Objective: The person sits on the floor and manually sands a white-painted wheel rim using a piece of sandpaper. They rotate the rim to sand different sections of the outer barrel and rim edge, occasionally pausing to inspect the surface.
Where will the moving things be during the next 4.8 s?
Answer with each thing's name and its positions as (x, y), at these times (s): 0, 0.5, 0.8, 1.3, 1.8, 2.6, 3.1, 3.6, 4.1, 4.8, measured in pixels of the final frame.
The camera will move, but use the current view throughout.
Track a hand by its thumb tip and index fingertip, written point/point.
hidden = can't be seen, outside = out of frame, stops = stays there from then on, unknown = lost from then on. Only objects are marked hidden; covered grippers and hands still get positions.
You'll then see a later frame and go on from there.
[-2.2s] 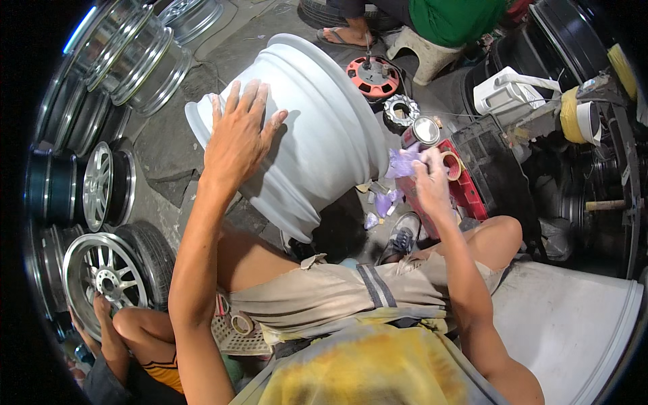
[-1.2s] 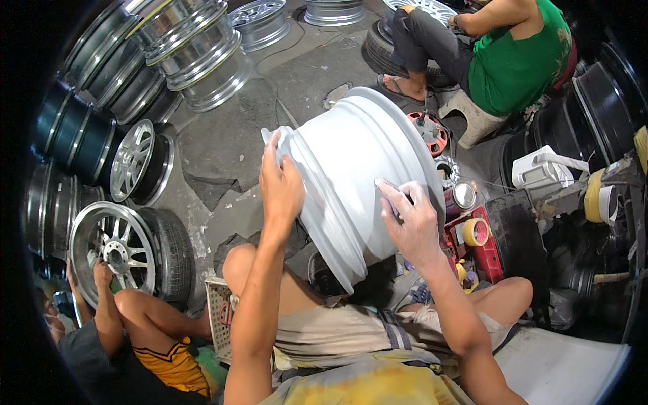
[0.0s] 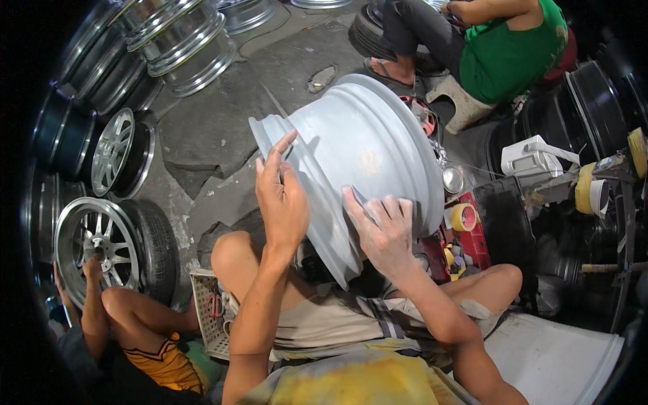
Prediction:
white painted wheel rim: (349, 172) (350, 171) (349, 171) (347, 174) (350, 171) (349, 172) (352, 172) (345, 172) (347, 170) (336, 160)
purple sandpaper piece: (359, 198) hidden hidden hidden (360, 232) (381, 180) (387, 141) (382, 193) (405, 204) (366, 161)
left hand: (283, 167)/(293, 134) (287, 166)/(297, 132) (287, 167)/(298, 134) (281, 161)/(290, 127) (274, 148)/(276, 118) (281, 163)/(276, 125) (288, 165)/(285, 126) (283, 165)/(282, 125) (281, 155)/(278, 123) (255, 117)/(250, 122)
right hand: (367, 224)/(355, 199) (368, 218)/(361, 196) (365, 216)/(356, 187) (367, 238)/(352, 215) (353, 243)/(348, 223) (381, 206)/(383, 180) (393, 163)/(385, 134) (391, 213)/(379, 190) (405, 221)/(403, 202) (368, 179)/(365, 161)

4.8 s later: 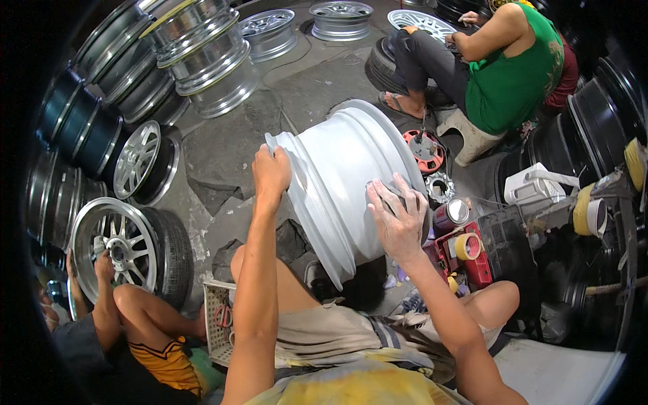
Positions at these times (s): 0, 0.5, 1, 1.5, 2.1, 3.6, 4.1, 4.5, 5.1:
left hand: (276, 145)/(272, 149) (284, 150)/(281, 156) (281, 147)/(278, 151) (281, 149)/(277, 153) (285, 150)/(283, 154) (280, 152)/(276, 156) (278, 153)/(275, 158) (280, 147)/(280, 152) (286, 155)/(283, 157)
right hand: (374, 205)/(371, 189) (363, 162)/(359, 151) (351, 168)/(350, 158) (360, 188)/(359, 178) (353, 136)/(352, 130) (379, 151)/(377, 139) (408, 191)/(405, 179) (394, 137)/(394, 131) (382, 120)/(400, 119)

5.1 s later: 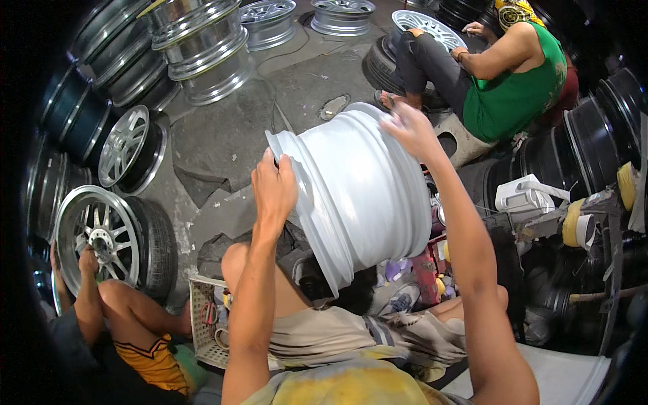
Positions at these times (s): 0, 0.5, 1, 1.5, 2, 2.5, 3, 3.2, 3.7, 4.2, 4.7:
white painted wheel rim: (351, 192) (356, 193) (359, 194) (349, 181) (345, 181) (344, 186) (349, 195) (346, 191) (355, 199) (352, 198) (343, 183)
purple sandpaper piece: hidden hidden (385, 111) (414, 239) (410, 233) (403, 177) hidden hidden hidden hidden (395, 269)
left hand: (283, 154)/(278, 156) (287, 159)/(282, 155) (288, 150)/(287, 152) (273, 125)/(271, 133) (267, 121)/(266, 129) (271, 131)/(273, 139) (280, 148)/(282, 156) (275, 138)/(277, 148) (288, 146)/(290, 151) (283, 143)/(286, 149) (265, 116)/(266, 125)
right hand: (382, 124)/(400, 124) (372, 111)/(378, 124) (384, 117)/(406, 119) (411, 241)/(420, 248) (411, 236)/(418, 233) (393, 171)/(400, 174) (375, 128)/(378, 127) (367, 122)/(373, 125) (361, 109)/(366, 110) (362, 122)/(363, 113) (395, 266)/(402, 272)

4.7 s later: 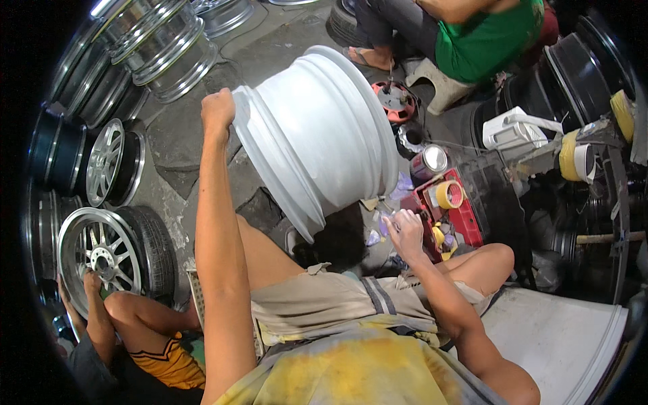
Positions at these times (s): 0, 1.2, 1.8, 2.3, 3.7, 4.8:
white painted wheel rim: (316, 140) (318, 139) (299, 146) (289, 150) (320, 140) (311, 141)
gray sandpaper sheet: hidden hidden hidden (430, 200) (363, 132) (287, 79)
left hand: (225, 90)/(229, 99) (229, 84)/(233, 95) (214, 92)/(218, 100) (204, 98)/(206, 106) (238, 101)/(252, 105) (234, 107)/(227, 109)
right hand: (386, 218)/(394, 223) (362, 290)/(361, 288) (370, 290)/(369, 286) (419, 207)/(424, 205) (384, 146)/(385, 121) (288, 93)/(292, 88)

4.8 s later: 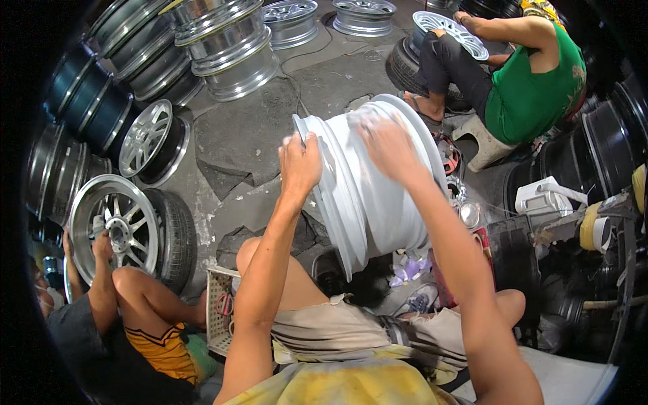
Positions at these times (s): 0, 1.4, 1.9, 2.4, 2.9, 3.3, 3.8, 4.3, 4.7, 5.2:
gray sandpaper sheet: (361, 118) (412, 190) (403, 148) (388, 124) (382, 151) (373, 136) (372, 138) (417, 174) (447, 201) (476, 230)
left hand: (308, 132)/(299, 130) (402, 168)/(399, 166) (318, 125)/(324, 134) (318, 128)/(322, 139) (316, 131)/(319, 144) (315, 130)/(317, 142) (310, 129)/(315, 140) (307, 129)/(313, 138) (307, 122)/(312, 133) (304, 117)/(311, 129)
right hand: (361, 132)/(363, 127) (431, 180)/(404, 167) (402, 167)/(400, 145) (388, 134)/(391, 125) (384, 166)/(383, 152) (376, 148)/(378, 135) (370, 157)/(372, 142) (388, 193)/(386, 175) (394, 157)/(393, 139) (481, 243)/(476, 246)

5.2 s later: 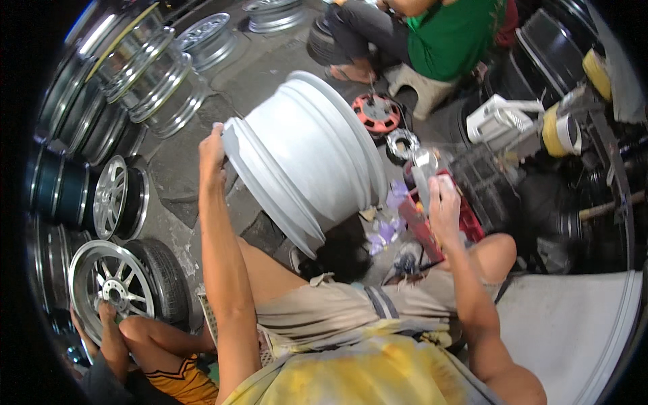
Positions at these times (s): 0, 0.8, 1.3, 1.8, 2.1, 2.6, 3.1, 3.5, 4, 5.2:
white painted wheel rim: (306, 158) (302, 155) (300, 155) (305, 158) (316, 161) (322, 159) (325, 164) (304, 158) (302, 156) (295, 154)
purple sandpaper piece: hidden (378, 236) (373, 204) (299, 170) (256, 115) (253, 114) (243, 123) (255, 196) hidden (271, 188)
left hand: (222, 126)/(234, 134) (222, 123)/(233, 129) (225, 134)/(234, 133) (244, 144)/(244, 141) (265, 139)/(254, 136) (270, 142)/(264, 140) (277, 159)/(270, 156) (256, 145)/(244, 146) (247, 139)/(239, 137) (236, 131)/(230, 130)
right hand: (434, 183)/(431, 188) (373, 243)/(372, 239) (363, 216)/(357, 210) (307, 197)/(295, 183) (248, 114)/(262, 117) (248, 116)/(260, 121) (239, 129)/(248, 129) (262, 215)/(253, 202) (253, 197)/(241, 187) (283, 210)/(269, 201)

